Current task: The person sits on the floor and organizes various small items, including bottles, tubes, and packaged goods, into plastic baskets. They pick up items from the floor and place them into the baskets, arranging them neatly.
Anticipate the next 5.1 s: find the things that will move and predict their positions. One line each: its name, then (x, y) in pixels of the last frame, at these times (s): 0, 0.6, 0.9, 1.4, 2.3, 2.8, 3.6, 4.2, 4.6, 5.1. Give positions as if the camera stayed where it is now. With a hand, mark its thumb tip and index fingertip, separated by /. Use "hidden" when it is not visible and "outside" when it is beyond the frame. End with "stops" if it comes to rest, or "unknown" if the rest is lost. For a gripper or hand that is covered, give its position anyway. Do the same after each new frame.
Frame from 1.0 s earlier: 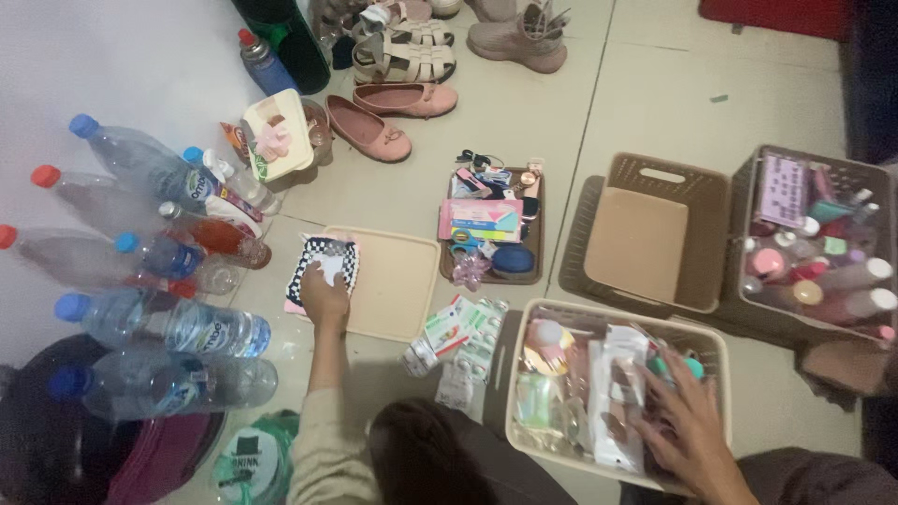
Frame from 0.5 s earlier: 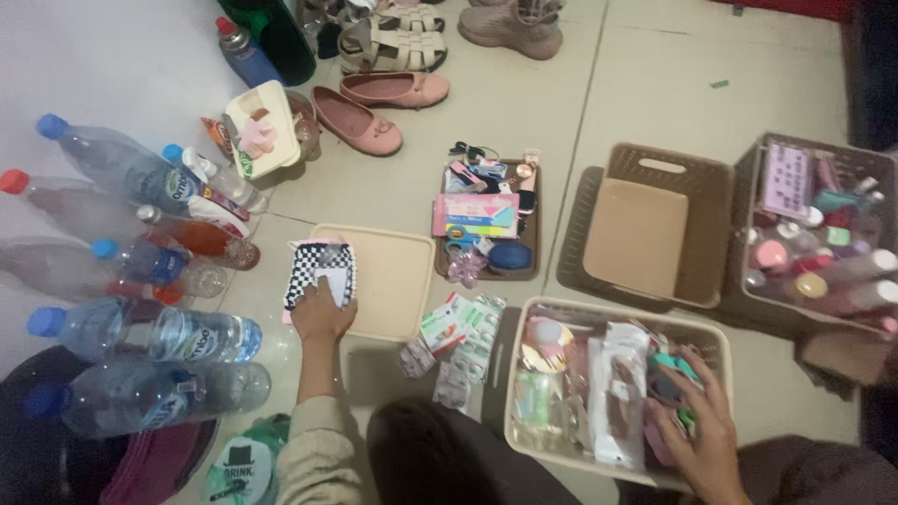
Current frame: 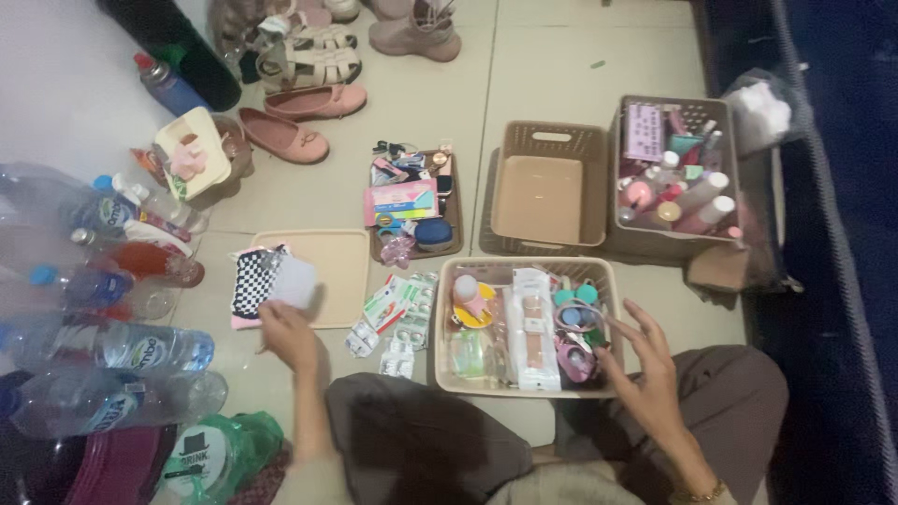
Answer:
small white square packet: (292, 282) (539, 367) (543, 370) (533, 363) stops
small clear plastic packet: (276, 258) (276, 258) (276, 258) (276, 258) (283, 265) (465, 334) (497, 316) (496, 319) hidden hidden
left hand: (279, 303)/(286, 308) (512, 366)/(523, 359) (522, 373)/(529, 374) (299, 287)/(296, 274) (287, 267)/(281, 259) (463, 337)/(462, 326) (494, 308)/(494, 299) (498, 323)/(492, 312) (447, 312)/(435, 293) (266, 305)/(218, 317)
right hand: (599, 353)/(608, 319) (597, 372)/(595, 339) (563, 376)/(548, 342) (539, 380)/(529, 343) (564, 370)/(560, 342) (578, 385)/(574, 355) (642, 408)/(644, 377) (635, 394)/(637, 365) (609, 359)/(618, 334) (615, 358)/(622, 340)

